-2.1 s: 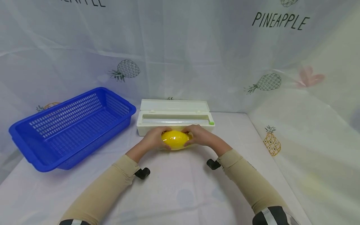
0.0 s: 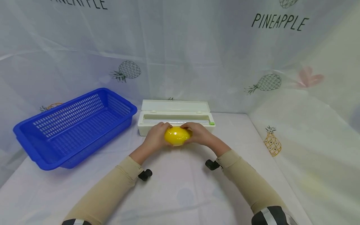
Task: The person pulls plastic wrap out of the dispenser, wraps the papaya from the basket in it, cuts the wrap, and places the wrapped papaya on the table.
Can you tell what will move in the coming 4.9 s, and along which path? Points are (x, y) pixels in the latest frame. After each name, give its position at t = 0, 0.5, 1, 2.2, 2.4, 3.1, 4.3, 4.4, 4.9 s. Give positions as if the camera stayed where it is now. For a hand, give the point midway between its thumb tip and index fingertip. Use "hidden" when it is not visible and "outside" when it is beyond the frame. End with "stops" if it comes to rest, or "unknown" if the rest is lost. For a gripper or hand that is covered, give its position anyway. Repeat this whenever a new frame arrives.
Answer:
clear plastic wrap sheet: (177, 133) (178, 134) (178, 134) (181, 139) (184, 140) (191, 139) stops
left hand: (172, 138) (172, 139) (172, 139) (171, 136) (173, 134) (193, 126) (215, 124) (216, 125) (212, 125)
right hand: (182, 137) (181, 139) (181, 139) (182, 140) (185, 138) (215, 125) (208, 123) stops

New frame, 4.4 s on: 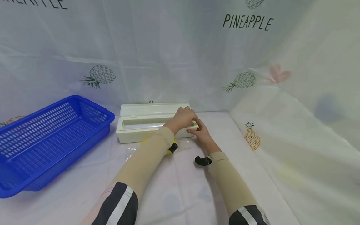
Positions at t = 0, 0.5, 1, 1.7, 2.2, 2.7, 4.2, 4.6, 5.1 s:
green cutter slider: (195, 124) (192, 124) (180, 124) (161, 126) (146, 127) (138, 128) hidden hidden hidden
left hand: (197, 125) (193, 126) (181, 128) (161, 130) (145, 130) (137, 131) (138, 129) (144, 132) (146, 131)

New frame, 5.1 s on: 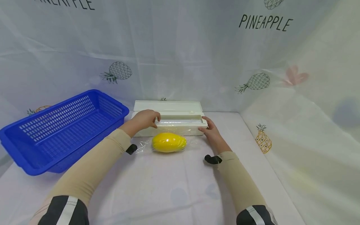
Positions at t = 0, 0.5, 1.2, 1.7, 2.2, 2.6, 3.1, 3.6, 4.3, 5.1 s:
left hand: (157, 126) (157, 127) (153, 128) (154, 128) (154, 129) (153, 133) (154, 136) (156, 141) (157, 146) (165, 140)
right hand: (202, 123) (200, 111) (175, 124) (175, 127) (170, 135) (170, 136) (170, 136) (170, 135) (169, 135) (170, 140)

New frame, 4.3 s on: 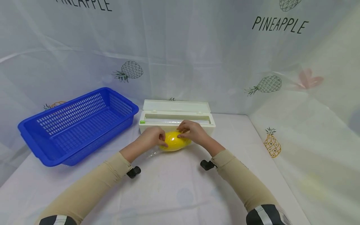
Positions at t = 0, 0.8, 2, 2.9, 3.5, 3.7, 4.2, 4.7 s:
yellow papaya: (175, 141) (176, 140) (177, 143) (177, 154) stops
clear plastic wrap sheet: (173, 140) (176, 139) (177, 142) (173, 158) (180, 161) stops
left hand: (165, 145) (174, 139) (176, 143) (174, 148) (178, 152) (178, 152) (182, 150) (181, 149)
right hand: (177, 135) (179, 139) (183, 138) (184, 155) (183, 154) (181, 154) (187, 156) (191, 180)

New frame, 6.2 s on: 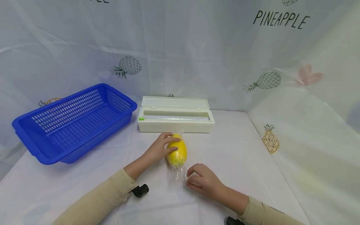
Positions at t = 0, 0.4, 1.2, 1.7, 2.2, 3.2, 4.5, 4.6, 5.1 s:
clear plastic wrap sheet: (178, 159) (178, 160) (181, 159) (182, 159) (183, 157) (181, 151) stops
left hand: (180, 146) (181, 154) (175, 184) (178, 179) (178, 173) (181, 157) (177, 150) stops
right hand: (187, 187) (187, 189) (191, 185) (193, 183) (188, 177) (189, 153) (185, 149) (185, 148) (184, 144)

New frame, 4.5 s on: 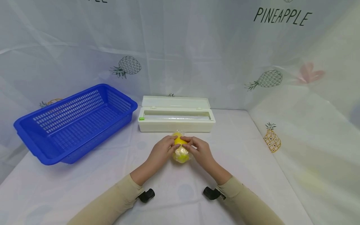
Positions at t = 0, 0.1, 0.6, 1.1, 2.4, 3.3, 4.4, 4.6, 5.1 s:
left hand: (177, 150) (177, 150) (177, 150) (178, 142) (180, 145) (167, 140) (182, 138) stops
right hand: (186, 149) (186, 148) (184, 143) (185, 141) (185, 144) (199, 133) (174, 175) (177, 178) (186, 180)

